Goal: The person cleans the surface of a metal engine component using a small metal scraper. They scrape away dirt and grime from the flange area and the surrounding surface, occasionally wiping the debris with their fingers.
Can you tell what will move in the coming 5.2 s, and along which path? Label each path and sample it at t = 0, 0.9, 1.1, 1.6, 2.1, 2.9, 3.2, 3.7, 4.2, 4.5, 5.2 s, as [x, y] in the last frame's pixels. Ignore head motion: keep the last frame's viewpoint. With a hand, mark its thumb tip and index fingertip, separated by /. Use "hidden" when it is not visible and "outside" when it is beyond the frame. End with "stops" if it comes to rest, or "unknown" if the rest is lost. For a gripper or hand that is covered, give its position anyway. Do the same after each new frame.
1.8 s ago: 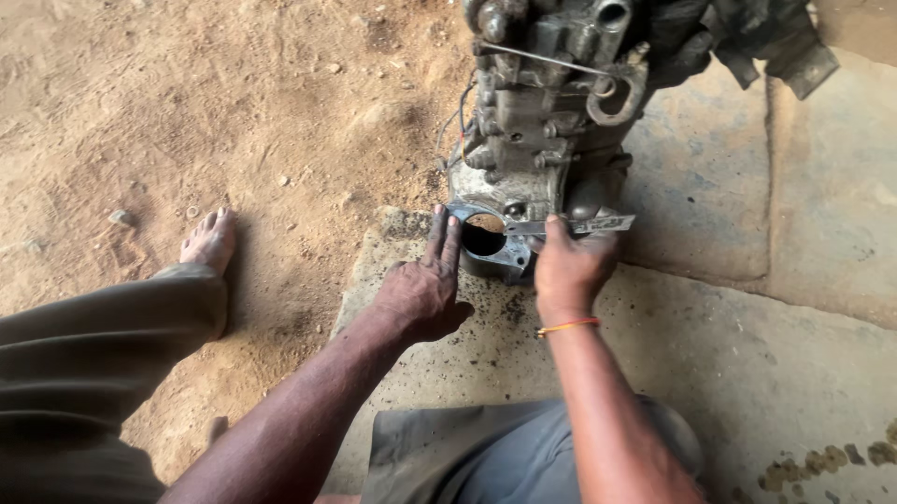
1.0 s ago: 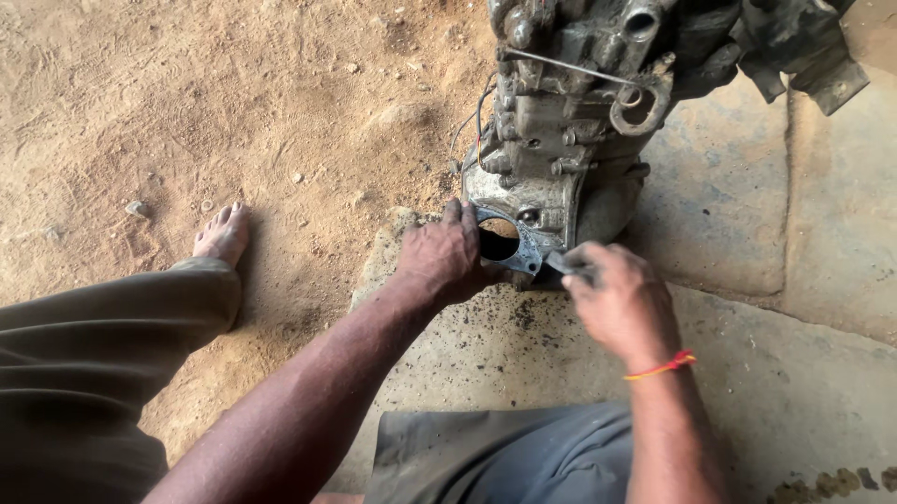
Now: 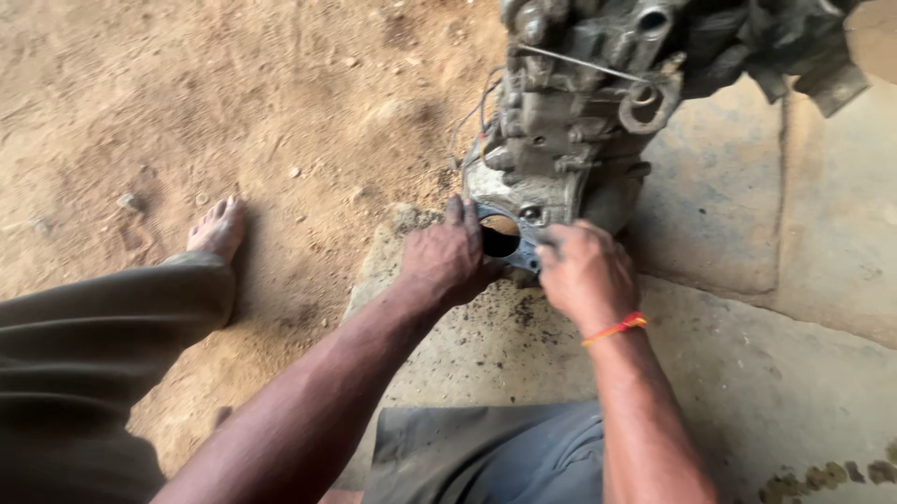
flat metal scraper blade: [540, 238] [566, 239] [559, 241] [568, 239] [575, 234] [572, 221] [574, 228] [575, 229] [577, 229] [575, 228] [581, 222]
right hand: [545, 246]/[552, 235] [573, 248]/[579, 240] [564, 249]/[569, 243] [573, 244]/[580, 247] [581, 236]/[589, 241] [561, 230]/[575, 232] [574, 230]/[589, 235] [571, 229]/[583, 238] [572, 230]/[585, 240] [575, 230]/[584, 236] [579, 225]/[591, 233]

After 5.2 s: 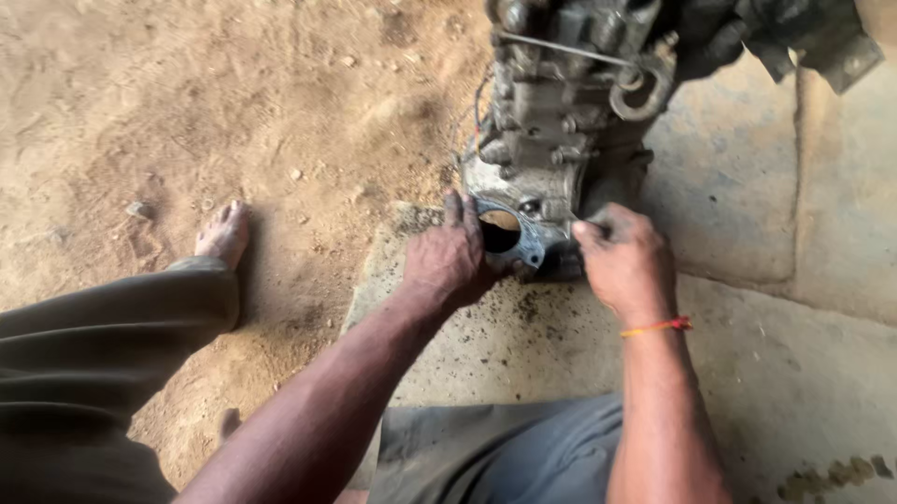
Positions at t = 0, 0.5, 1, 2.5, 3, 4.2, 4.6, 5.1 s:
flat metal scraper blade: [577, 221] [552, 223] [562, 223] [559, 222] [559, 230] [559, 216] [567, 223] [548, 219]
right hand: [576, 224]/[589, 232] [561, 218]/[570, 238] [564, 225]/[572, 245] [562, 209]/[577, 228] [563, 225]/[570, 249] [562, 217]/[567, 226] [563, 232]/[580, 219] [538, 232]/[550, 212]

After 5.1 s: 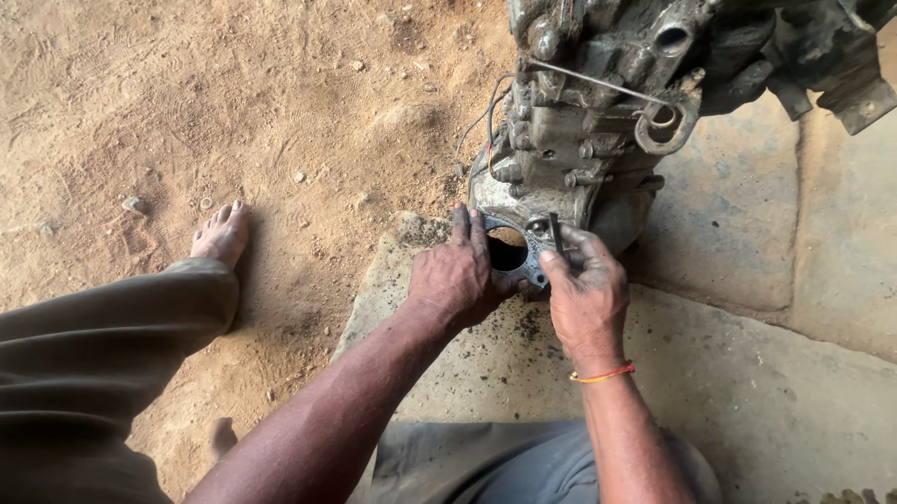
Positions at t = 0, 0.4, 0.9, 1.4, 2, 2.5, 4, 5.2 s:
flat metal scraper blade: [556, 238] [574, 236] [563, 228] [564, 224] [555, 225] [550, 221] [567, 234] [560, 226]
right hand: [546, 251]/[558, 231] [571, 246]/[581, 248] [556, 235]/[567, 232] [556, 228]/[565, 231] [548, 229]/[559, 224] [544, 230]/[560, 228] [560, 240]/[570, 243] [566, 234]/[578, 235]

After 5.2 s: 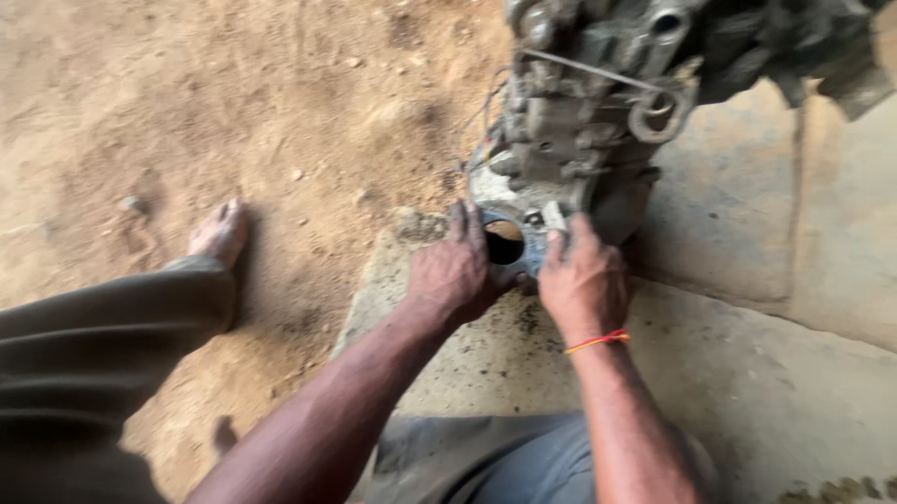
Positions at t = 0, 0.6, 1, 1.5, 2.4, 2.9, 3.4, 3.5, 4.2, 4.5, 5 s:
flat metal scraper blade: [555, 220] [555, 212] [554, 211] [575, 222] [566, 210] [582, 214] [594, 203] [578, 219] [594, 214] [599, 199] [590, 188]
left hand: [528, 279]/[464, 193] [526, 277]/[460, 196] [525, 279]/[462, 201] [513, 290]/[468, 209] [495, 309]/[474, 224] [491, 306]/[466, 227] [493, 303]/[472, 217] [489, 301]/[470, 223] [494, 300]/[470, 217] [490, 305]/[467, 222] [489, 300]/[466, 223]
right hand: [561, 228]/[573, 229] [542, 227]/[555, 229] [546, 225]/[557, 224] [555, 242]/[558, 228] [570, 190]/[573, 183] [568, 191]/[568, 185] [574, 191]/[579, 186] [565, 190]/[570, 187] [565, 195]/[577, 200] [583, 187]/[591, 188] [566, 188]/[573, 189]

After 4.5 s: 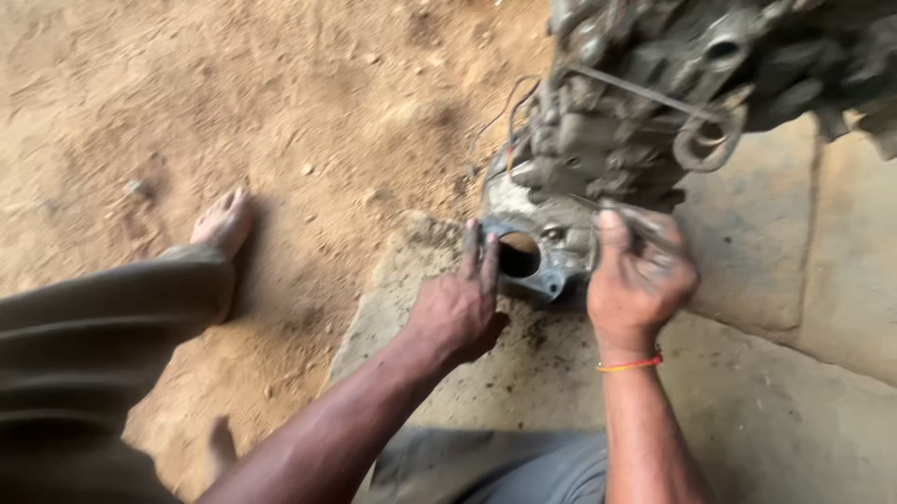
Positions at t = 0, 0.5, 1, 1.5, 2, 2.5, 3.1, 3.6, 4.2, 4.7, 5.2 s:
flat metal scraper blade: [634, 224] [625, 212] [602, 220] [604, 229] [614, 235] [628, 233] [586, 227] [591, 222] [595, 231] [557, 258] [512, 278]
left hand: [507, 324]/[487, 235] [505, 318]/[485, 236] [501, 300]/[492, 234] [510, 321]/[490, 233] [482, 284]/[490, 231] [513, 322]/[496, 231] [511, 315]/[494, 234] [502, 295]/[491, 229] [507, 317]/[491, 233] [486, 238]/[474, 252] [469, 235]/[483, 249]
right hand: [618, 211]/[625, 212] [600, 210]/[606, 212] [600, 216]/[597, 210] [607, 217]/[612, 215] [598, 223]/[608, 215] [592, 222]/[604, 218] [588, 216]/[597, 211] [583, 221]/[598, 225] [576, 222]/[581, 221] [539, 260]/[539, 251] [549, 261]/[534, 252]

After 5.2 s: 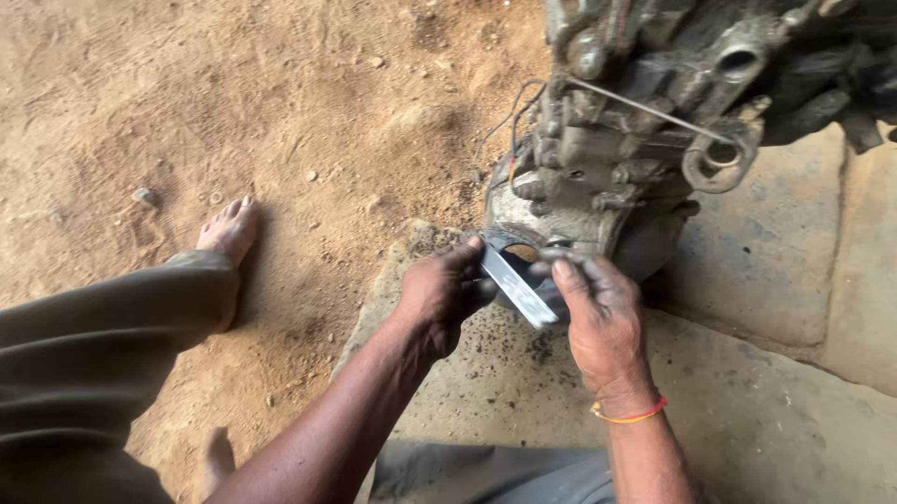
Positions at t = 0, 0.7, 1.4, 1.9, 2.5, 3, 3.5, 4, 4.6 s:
flat metal scraper blade: [516, 286] [571, 268] [522, 231] [519, 236] [511, 226] [504, 219] [506, 237] [471, 261] [535, 247]
left hand: [472, 240]/[487, 255] [533, 281]/[478, 230] [526, 274]/[489, 231] [527, 272]/[486, 231] [524, 269]/[493, 228] [519, 270]/[486, 232] [519, 274]/[495, 230] [464, 246]/[470, 238] [491, 240]/[487, 224]
right hand: [555, 271]/[539, 261] [567, 276]/[571, 243] [543, 245]/[541, 229] [543, 257]/[542, 245] [531, 237]/[529, 230] [515, 231]/[516, 216] [502, 241]/[512, 213] [463, 304]/[467, 270] [545, 258]/[558, 239]

